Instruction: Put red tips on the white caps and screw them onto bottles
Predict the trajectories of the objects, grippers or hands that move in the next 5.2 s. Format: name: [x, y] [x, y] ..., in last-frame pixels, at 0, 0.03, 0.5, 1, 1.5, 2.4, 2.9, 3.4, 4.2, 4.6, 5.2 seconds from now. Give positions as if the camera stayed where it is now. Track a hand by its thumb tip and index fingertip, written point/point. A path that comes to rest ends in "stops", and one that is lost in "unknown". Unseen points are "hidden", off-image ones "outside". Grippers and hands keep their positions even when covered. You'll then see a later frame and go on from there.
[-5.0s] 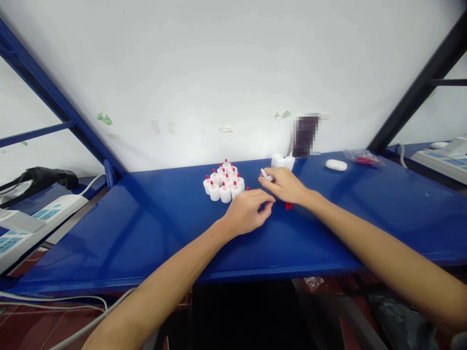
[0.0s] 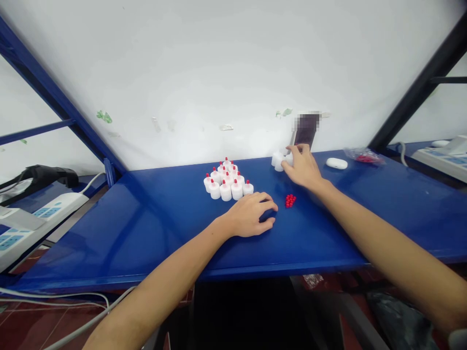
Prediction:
white nozzle cap: [289, 158] [289, 159] [289, 161] [277, 173] [268, 177] [277, 168] [274, 182] [270, 182] [263, 181] stops
white nozzle cap: [289, 165] [289, 165] [288, 167] [276, 180] [266, 185] stops
small red tip: hidden hidden hidden hidden hidden hidden [259, 180] [250, 174] hidden hidden [262, 184]
left hand: [274, 220]/[279, 214] [274, 220]/[279, 214] [274, 221]/[278, 214] [273, 221]/[278, 214] [283, 221]/[290, 206] [272, 215]/[277, 219] [258, 184]/[259, 184] [249, 175]/[249, 174] [256, 183]/[259, 184] [257, 185]/[261, 186] [258, 186]/[263, 187]
right hand: [284, 162]/[286, 150] [284, 162]/[286, 149] [285, 166]/[287, 157] [272, 177]/[269, 173] [262, 180]/[258, 176] [271, 166]/[274, 166] [261, 180]/[269, 191] [255, 190]/[249, 190] [257, 181]/[253, 184] [259, 184]/[253, 182] [260, 184]/[250, 180]

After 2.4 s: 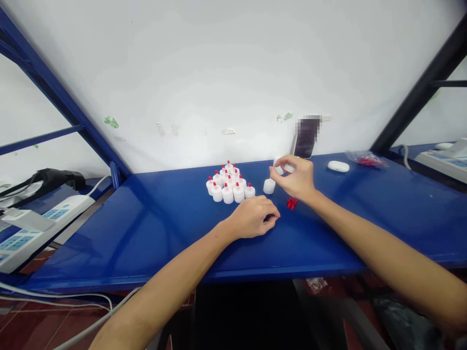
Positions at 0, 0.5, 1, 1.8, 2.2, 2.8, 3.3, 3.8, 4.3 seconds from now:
white nozzle cap: [279, 171] [276, 185] [271, 184] [265, 184] [266, 183] [266, 183] [266, 183] [266, 182] hidden
small red tip: hidden [260, 183] [252, 177] hidden hidden [263, 187] [259, 184] [261, 182] hidden
left hand: [274, 217]/[279, 221] [260, 187]/[260, 187] [251, 178]/[251, 177] [258, 186]/[260, 187] [259, 188]/[262, 189] [260, 189]/[264, 190] [259, 187]/[262, 183] [259, 188]/[263, 186] [259, 191]/[265, 185]
right hand: [273, 169]/[275, 169] [263, 183]/[271, 194] [256, 193]/[251, 192] [259, 183]/[255, 187] [261, 187]/[254, 185] [262, 186]/[252, 183] [257, 189]/[260, 186] [263, 193]/[259, 185] [255, 190]/[261, 188]

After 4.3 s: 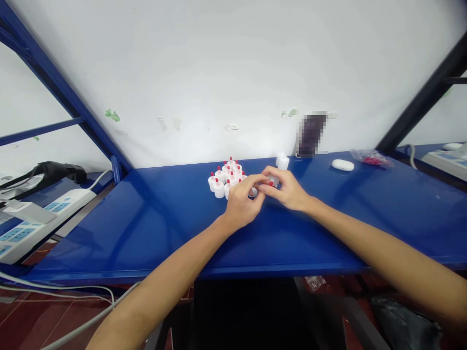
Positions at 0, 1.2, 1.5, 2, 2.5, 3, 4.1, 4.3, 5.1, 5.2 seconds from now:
white nozzle cap: hidden [275, 171] [270, 173] [263, 175] [257, 178] [252, 183] stops
white nozzle cap: hidden [272, 181] [272, 181] [272, 181] [272, 181] [272, 181] [272, 181] [272, 181] [277, 168] [282, 165]
left hand: [263, 188]/[269, 182] [271, 216]/[278, 220] [273, 217]/[278, 220] [275, 220]/[275, 223] [275, 220]/[275, 222] [275, 220]/[276, 222] [277, 216]/[283, 216] [281, 222]/[292, 213] [287, 223]/[296, 218] [280, 217]/[289, 220]
right hand: [258, 187]/[264, 185] [264, 172]/[267, 174] [275, 165]/[276, 178] [264, 175]/[266, 178] [253, 179]/[250, 174] [252, 183]/[253, 179] [269, 167]/[272, 168] [272, 171]/[281, 174] [278, 165]/[278, 167] [283, 160]/[283, 163]

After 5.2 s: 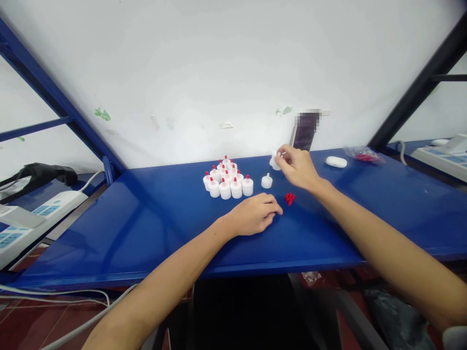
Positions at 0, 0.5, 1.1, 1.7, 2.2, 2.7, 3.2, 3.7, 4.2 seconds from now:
white nozzle cap: [275, 162] [266, 165] [266, 183] [265, 183] [270, 181] [275, 184] [262, 187] [251, 189] [244, 201]
small red tip: hidden hidden [255, 176] [258, 179] hidden hidden hidden hidden [246, 195]
left hand: [274, 215]/[284, 217] [268, 192]/[274, 193] [255, 177]/[252, 168] [256, 179]/[254, 170] [255, 185]/[258, 173] [255, 189]/[258, 192] [257, 194]/[262, 197] [277, 229]/[268, 227] [282, 239]/[278, 232]
right hand: [277, 158]/[277, 160] [266, 166]/[264, 162] [256, 182]/[256, 183] [257, 184]/[248, 168] [261, 177]/[244, 171] [259, 179]/[267, 188] [262, 173]/[277, 186] [250, 193]/[248, 193] [246, 200]/[244, 204]

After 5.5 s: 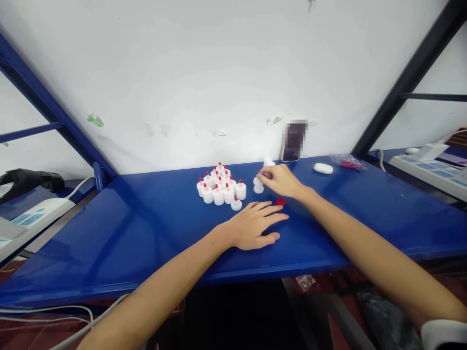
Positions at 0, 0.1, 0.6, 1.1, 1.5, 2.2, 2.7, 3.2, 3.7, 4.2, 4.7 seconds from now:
white nozzle cap: [258, 180] [259, 176] [260, 175] [259, 185] [258, 187] [260, 185] hidden hidden hidden [238, 198] [237, 198]
small red tip: hidden hidden hidden [248, 184] [248, 185] [253, 183] [253, 181] [252, 178] [251, 176] [241, 193] [242, 193]
left hand: [280, 236]/[291, 219] [277, 231]/[287, 220] [268, 211]/[277, 212] [244, 183]/[250, 185] [246, 185]/[250, 185] [247, 191]/[252, 182] [245, 191]/[248, 182] [255, 205]/[253, 212] [271, 234]/[263, 233] stops
right hand: [259, 175]/[259, 180] [260, 171]/[259, 176] [258, 170]/[259, 174] [250, 186]/[253, 186] [250, 187]/[252, 188] [247, 185]/[252, 188] [250, 180]/[258, 189] [258, 175]/[271, 185] [251, 179]/[248, 180] [238, 198]/[237, 199] [240, 197]/[234, 192]

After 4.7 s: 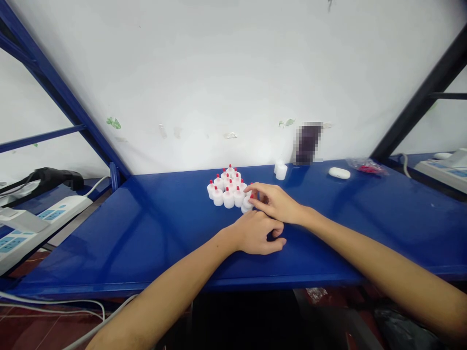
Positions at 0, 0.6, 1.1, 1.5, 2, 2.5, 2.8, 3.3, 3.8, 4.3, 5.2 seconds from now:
white nozzle cap: [270, 193] [270, 193] [270, 193] [271, 191] [274, 181] [274, 186] [270, 189] hidden hidden hidden hidden
left hand: [284, 243]/[273, 239] [284, 243]/[273, 239] [288, 238]/[293, 225] [299, 246]/[303, 219] [276, 226]/[286, 232] [277, 211]/[283, 213] [266, 196]/[273, 196] [263, 193]/[268, 195] [265, 194]/[268, 196] [261, 196]/[265, 194] [288, 236]/[270, 242]
right hand: [251, 201]/[245, 195] [253, 198]/[249, 197] [268, 187]/[274, 186] [268, 192]/[270, 189] [267, 182]/[266, 187] [270, 186]/[263, 191] [268, 191]/[262, 195] [266, 194]/[262, 199] [262, 195]/[253, 189] [262, 192]/[260, 192] [266, 177]/[273, 191]

